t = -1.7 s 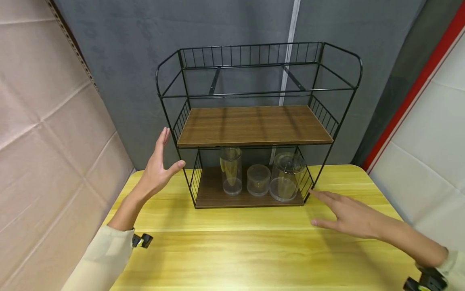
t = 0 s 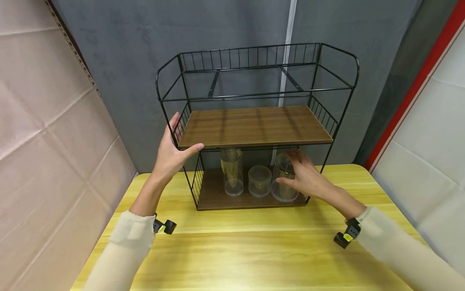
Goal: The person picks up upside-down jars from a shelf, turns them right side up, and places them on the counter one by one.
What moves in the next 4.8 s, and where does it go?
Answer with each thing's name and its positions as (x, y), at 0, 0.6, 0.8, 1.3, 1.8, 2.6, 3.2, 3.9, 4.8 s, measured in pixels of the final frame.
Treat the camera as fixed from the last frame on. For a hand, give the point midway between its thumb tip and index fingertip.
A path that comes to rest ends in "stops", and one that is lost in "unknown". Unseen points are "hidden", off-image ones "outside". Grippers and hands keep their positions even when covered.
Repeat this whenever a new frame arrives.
large wide clear jar: (286, 178) (286, 178) (286, 178) (287, 182) (284, 191) (268, 200) (257, 187) (246, 193) (217, 197)
left hand: (188, 127) (189, 128) (189, 128) (189, 128) (188, 129) (170, 155) (226, 203) (222, 197) (210, 194)
right hand: (283, 166) (283, 166) (282, 167) (282, 171) (281, 179) (277, 182) (281, 172) (269, 183) (311, 174)

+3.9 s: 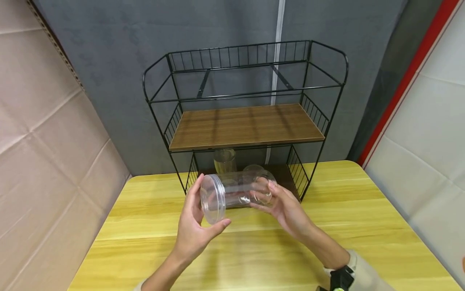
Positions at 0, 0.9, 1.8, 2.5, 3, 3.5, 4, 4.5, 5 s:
large wide clear jar: (238, 193) (209, 198) (196, 213) (189, 217) (188, 218) stops
left hand: (215, 198) (202, 196) (193, 206) (187, 210) (185, 210) (183, 210) (202, 207) (232, 201) (250, 191)
right hand: (262, 183) (303, 172) (328, 142) (318, 126) (313, 124) stops

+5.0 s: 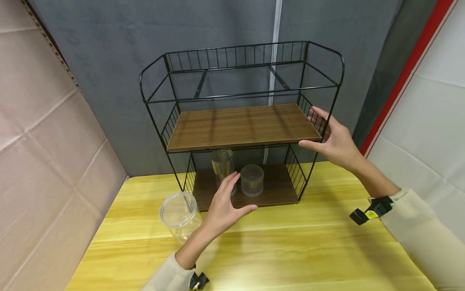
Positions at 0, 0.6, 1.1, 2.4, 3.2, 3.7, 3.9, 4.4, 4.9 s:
short clear jar: (252, 180) (252, 180) (253, 179) (256, 181) (259, 185) (262, 188) (264, 188) stops
left hand: (248, 191) (256, 181) (258, 174) (259, 176) (262, 180) (262, 181) (263, 182) (255, 181) (252, 182)
right hand: (308, 125) (307, 125) (308, 125) (308, 125) (308, 125) (313, 129) (319, 134) (318, 162) (284, 198)

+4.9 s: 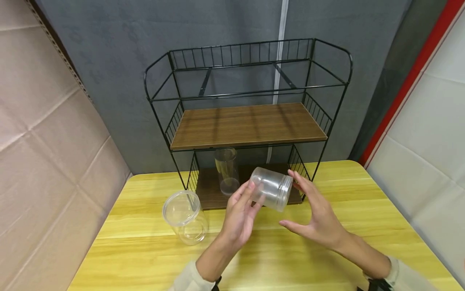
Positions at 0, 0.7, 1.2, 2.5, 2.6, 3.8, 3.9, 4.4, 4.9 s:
short clear jar: (271, 188) (274, 193) (278, 193) (310, 212) (311, 212) (317, 210) (317, 210) (321, 209) (321, 209)
left hand: (256, 182) (257, 185) (235, 178) (160, 140) (161, 139) (180, 127) stops
right hand: (289, 198) (286, 193) (287, 192) (308, 209) (310, 210) (318, 207) (318, 206) (312, 204) (284, 184)

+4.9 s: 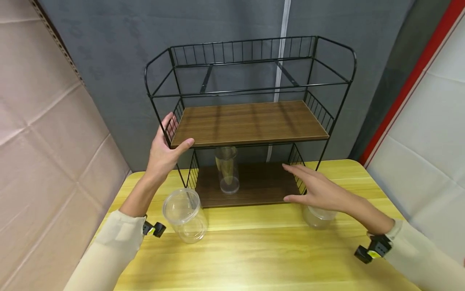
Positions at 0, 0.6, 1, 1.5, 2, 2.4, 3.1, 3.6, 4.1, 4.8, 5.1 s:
tall narrow clear jar: (227, 170) (227, 170) (227, 170) (227, 170) (229, 170) (229, 169) (234, 172) (240, 181) (253, 185) (279, 177) (277, 175)
left hand: (181, 125) (181, 126) (180, 126) (180, 126) (180, 126) (180, 126) (180, 125) (169, 127) (175, 151) (234, 191) (242, 190)
right hand: (285, 183) (257, 168) (243, 165) (234, 159) (229, 156) (227, 156) (230, 158) (236, 167) (253, 172) (301, 163) (308, 159)

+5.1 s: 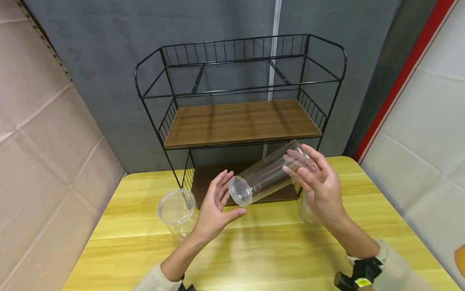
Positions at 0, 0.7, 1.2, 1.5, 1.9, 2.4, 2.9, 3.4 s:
tall narrow clear jar: (269, 174) (265, 173) (258, 174) (254, 180) (247, 190) (242, 196) (241, 203) (243, 209)
left hand: (236, 190) (237, 186) (225, 181) (222, 180) (229, 185) (235, 188) (243, 193) (248, 198)
right hand: (301, 157) (299, 158) (298, 163) (316, 147) (322, 129) (314, 122) stops

